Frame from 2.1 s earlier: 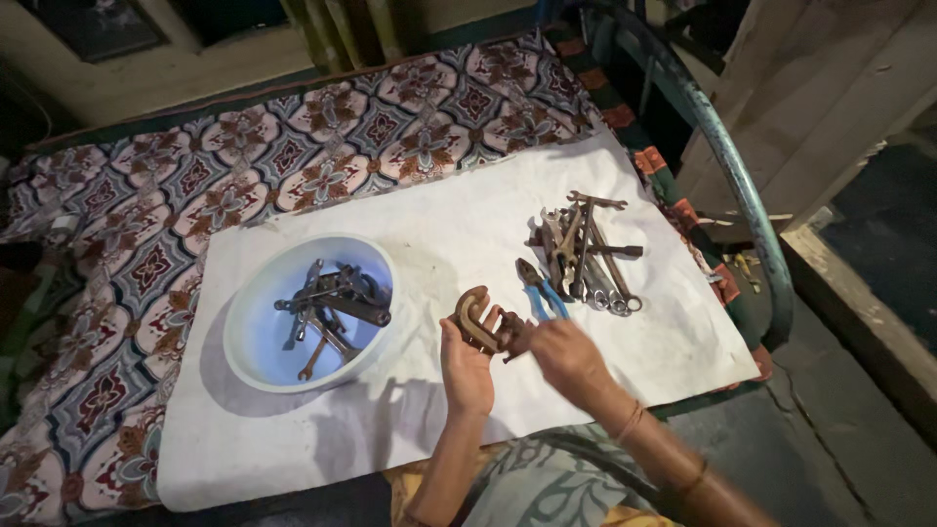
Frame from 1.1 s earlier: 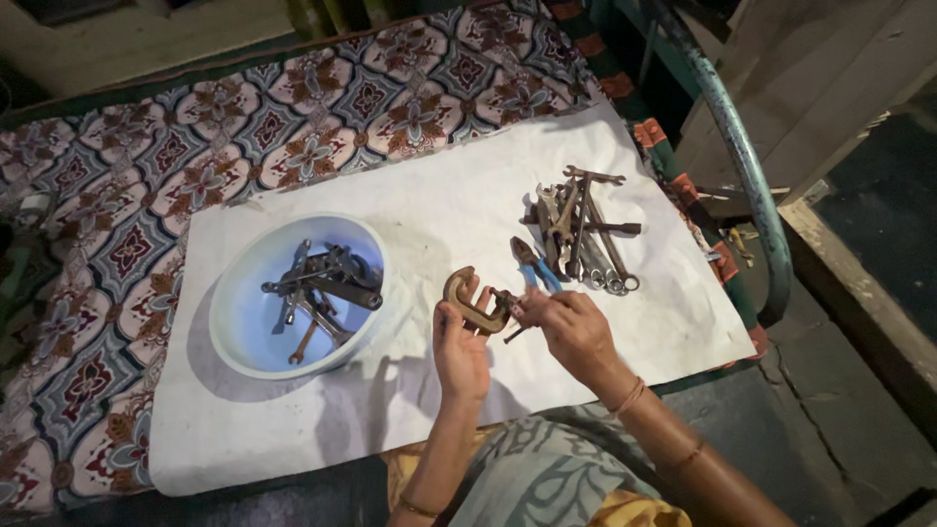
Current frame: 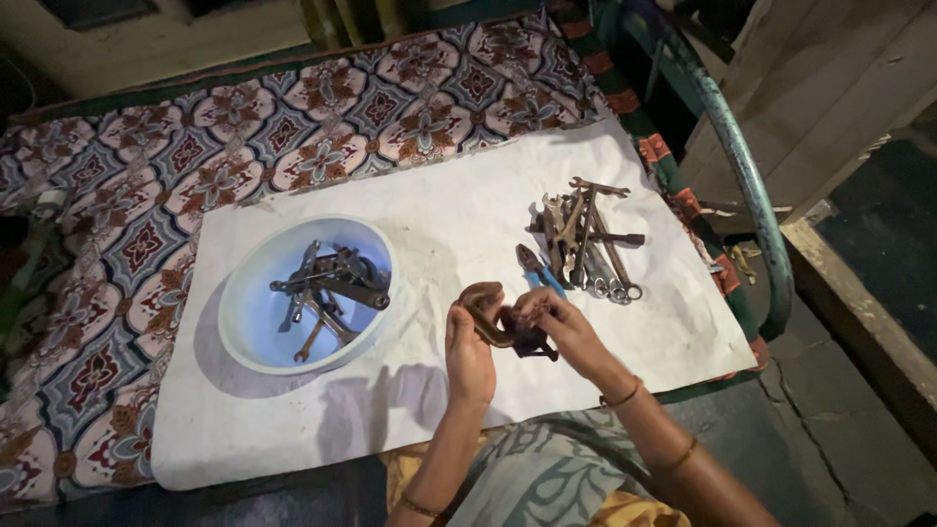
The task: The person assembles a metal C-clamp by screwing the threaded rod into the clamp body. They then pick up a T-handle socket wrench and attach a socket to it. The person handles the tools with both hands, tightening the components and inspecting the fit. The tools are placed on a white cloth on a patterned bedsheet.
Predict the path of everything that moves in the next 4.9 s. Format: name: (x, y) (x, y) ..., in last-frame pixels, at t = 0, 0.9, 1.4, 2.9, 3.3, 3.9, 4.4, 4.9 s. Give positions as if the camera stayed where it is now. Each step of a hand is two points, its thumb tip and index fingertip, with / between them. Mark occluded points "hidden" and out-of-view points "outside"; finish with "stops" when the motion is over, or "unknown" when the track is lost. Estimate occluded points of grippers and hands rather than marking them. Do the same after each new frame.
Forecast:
rusty metal C-clamp: (488, 331) (489, 295) (495, 298) (502, 331) (503, 335) (498, 329) (514, 300) (505, 292)
small dirty pink rag: (524, 331) (499, 335) (516, 314) hidden hidden (491, 299) (525, 309) (516, 314)
left hand: (457, 308)/(482, 292) (451, 309)/(482, 275) (463, 311)/(492, 277) (521, 329)/(517, 305) (527, 330)/(526, 311) (516, 332)/(514, 315) (518, 322)/(509, 310) (509, 313)/(498, 305)
right hand: (531, 313)/(524, 313) (509, 319)/(499, 325) (538, 319)/(528, 314) (514, 317)/(482, 303) (501, 305)/(486, 295) (493, 313)/(490, 303) (526, 289)/(506, 284) (514, 292)/(501, 278)

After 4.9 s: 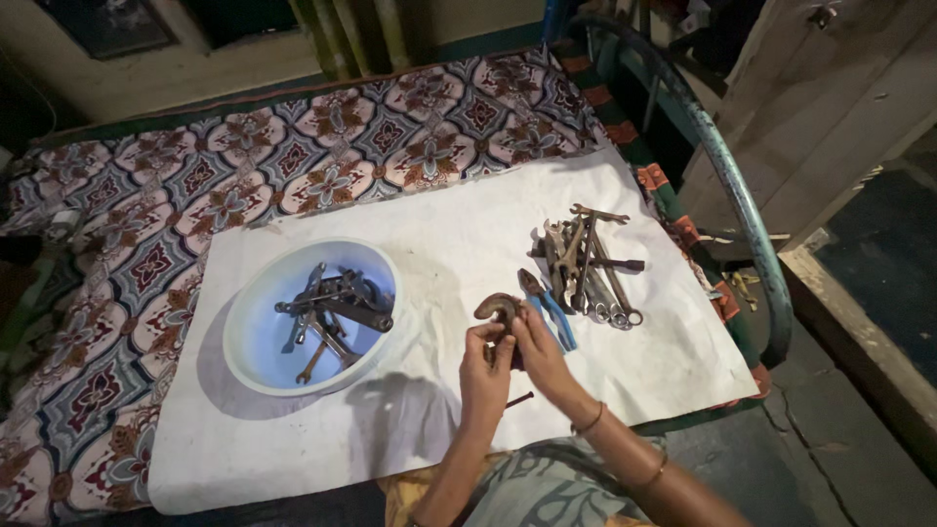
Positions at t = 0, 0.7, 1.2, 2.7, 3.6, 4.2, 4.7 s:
rusty metal C-clamp: (507, 318) (525, 332) (533, 336) (474, 306) (476, 301) (476, 296) (493, 296)
small dirty pink rag: (517, 340) (538, 263) (550, 269) (504, 363) (503, 332) (505, 336) (526, 334)
left hand: (510, 338)/(499, 331) (512, 341)/(508, 319) (519, 347)/(517, 322) (492, 346)/(476, 327) (488, 336)/(481, 320) (489, 335)/(480, 319) (502, 343)/(491, 323)
right hand: (515, 318)/(502, 304) (535, 290)/(533, 268) (564, 276)/(555, 259) (512, 359)/(498, 335) (528, 349)/(503, 348) (529, 364)/(502, 354) (530, 337)/(524, 323)

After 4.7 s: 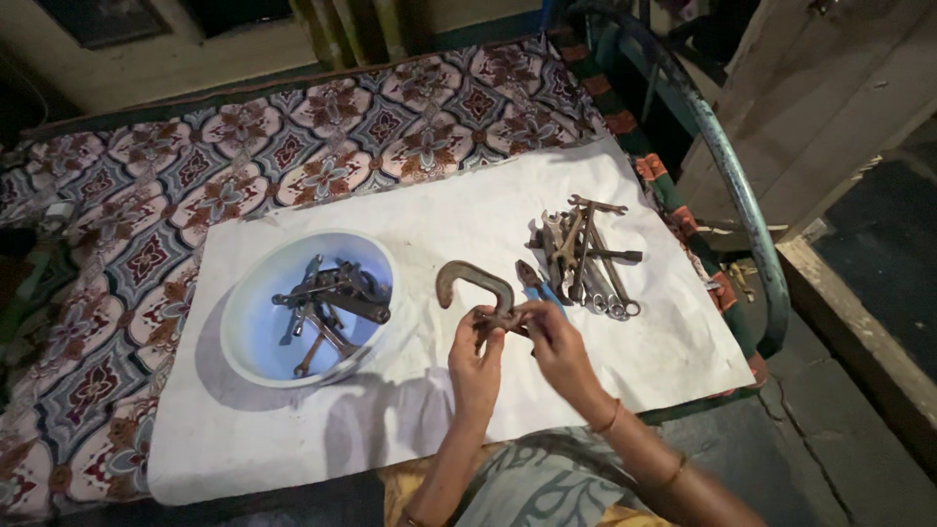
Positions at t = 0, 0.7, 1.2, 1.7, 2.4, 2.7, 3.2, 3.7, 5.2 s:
rusty metal C-clamp: (490, 284) (474, 279) (486, 279) (494, 278) (497, 277) (495, 278) (515, 280) (544, 292) (524, 336)
small dirty pink rag: (524, 322) (516, 337) (525, 327) (556, 313) (531, 327) (525, 306) (545, 321) (561, 272) (537, 286)
left hand: (499, 331)/(488, 311) (481, 325)/(473, 304) (486, 322)/(479, 300) (494, 322)/(488, 298) (500, 321)/(491, 299) (499, 321)/(489, 300) (521, 322)/(514, 303) (527, 338)/(535, 312) (519, 342)/(528, 326)
right hand: (528, 325)/(522, 311) (537, 346)/(521, 331) (539, 330)/(530, 317) (573, 294)/(554, 285) (546, 342)/(529, 311) (539, 317)/(524, 290) (557, 315)/(548, 282) (566, 285)/(556, 270) (533, 307)/(522, 304)

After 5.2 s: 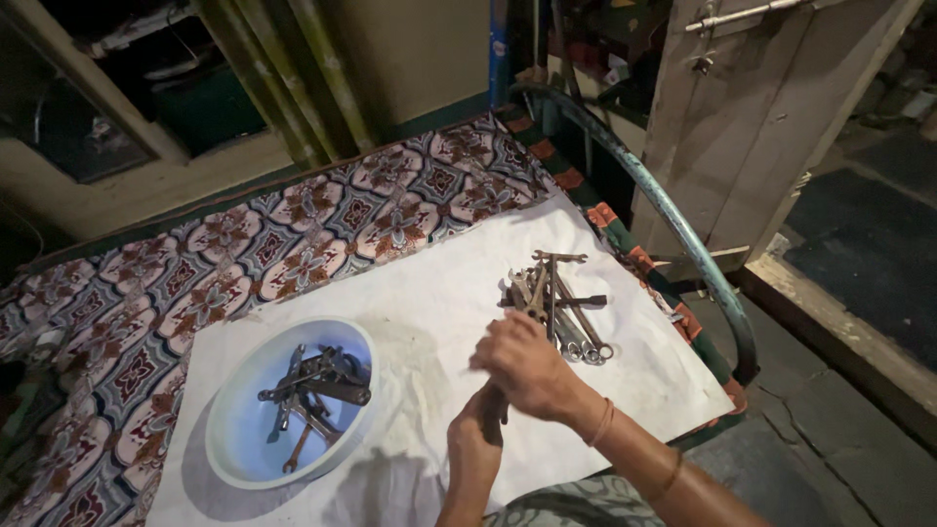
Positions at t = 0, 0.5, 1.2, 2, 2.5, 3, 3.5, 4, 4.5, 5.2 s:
rusty metal C-clamp: (495, 398) (500, 359) (501, 383) (491, 374) (479, 358) (481, 356) (501, 385) (509, 388) (512, 386) (499, 355)
small dirty pink rag: (490, 348) (509, 326) (478, 346) (477, 346) (505, 392) (517, 416) (491, 343) (500, 345) (501, 335) (493, 371)
left hand: (491, 406)/(497, 388) (489, 404)/(487, 375) (495, 408)/(489, 380) (488, 408)/(487, 375) (481, 400)/(471, 376) (480, 406)/(473, 373) (492, 401)/(488, 375) (499, 400)/(493, 376) (499, 402)/(489, 376) (492, 399)/(475, 391)
right hand: (489, 368)/(479, 368) (519, 344)/(501, 323) (494, 349)/(483, 341) (489, 356)/(485, 347) (498, 379)/(502, 366) (506, 389)/(504, 387) (505, 367)/(483, 355) (513, 376)/(493, 358) (517, 359)/(498, 342) (514, 387)/(493, 373)

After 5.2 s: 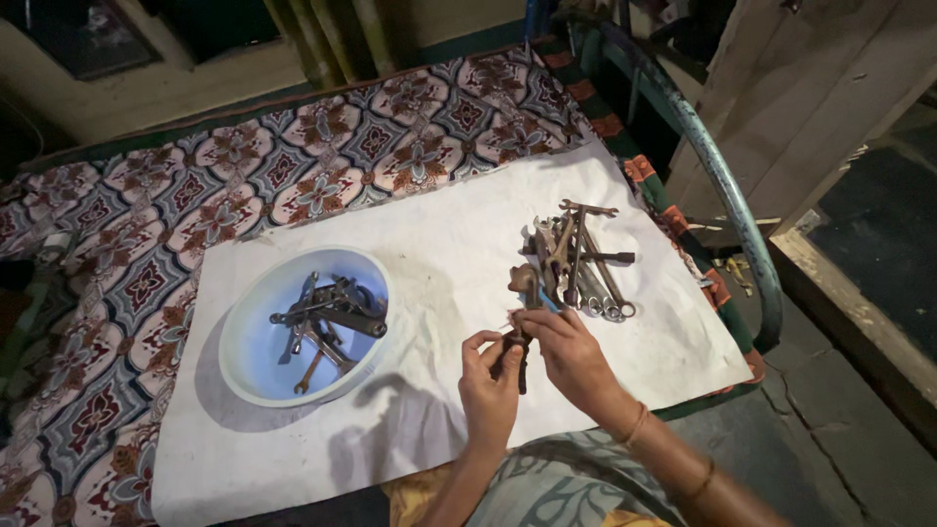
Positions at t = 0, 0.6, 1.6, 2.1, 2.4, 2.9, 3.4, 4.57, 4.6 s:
rusty metal C-clamp: (527, 305) (524, 303) (525, 339) (527, 337) (523, 331) (511, 304) (509, 301) (519, 343) (519, 342)
small dirty pink rag: (521, 321) (513, 324) (516, 280) (521, 285) (524, 289) (520, 342) (517, 346) (500, 283) (500, 282)
left hand: (516, 348)/(498, 339) (505, 348)/(487, 333) (515, 348)/(489, 335) (512, 347)/(488, 338) (509, 347)/(484, 341) (502, 347)/(478, 343) stops
right hand: (541, 338)/(522, 323) (528, 336)/(526, 328) (529, 314)/(502, 299) (546, 320)/(511, 306) (538, 323)/(508, 297) (524, 334)/(525, 297) (521, 337)/(520, 318) (510, 304)/(489, 291) (511, 302)/(492, 289)

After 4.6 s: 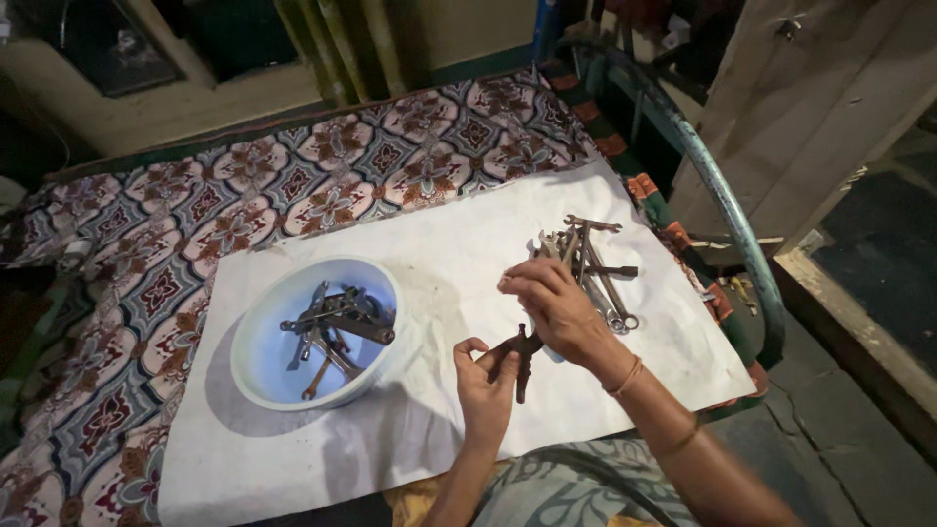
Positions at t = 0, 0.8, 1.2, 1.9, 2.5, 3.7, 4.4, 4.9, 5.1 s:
rusty metal C-clamp: (527, 343) (528, 328) (499, 306) (456, 342) (460, 352) (463, 350) (457, 349) stops
small dirty pink rag: (511, 281) (524, 305) (510, 332) (491, 329) (497, 330) (517, 342) (517, 318) (527, 339) (512, 335)
left hand: (512, 354)/(487, 349) (519, 356)/(496, 355) (482, 347)/(463, 342) (463, 339)/(473, 324) (465, 343)/(471, 321) (457, 340)/(460, 317) (443, 338)/(446, 322) (455, 338)/(458, 321) (442, 338)/(441, 320)
right hand: (521, 301)/(503, 287) (544, 313)/(525, 294) (517, 340)/(508, 307) (521, 364)/(494, 342) (537, 328)/(506, 318) (527, 330)/(511, 319) (540, 326)/(523, 316) (528, 327)/(519, 329) (529, 341)/(517, 343)

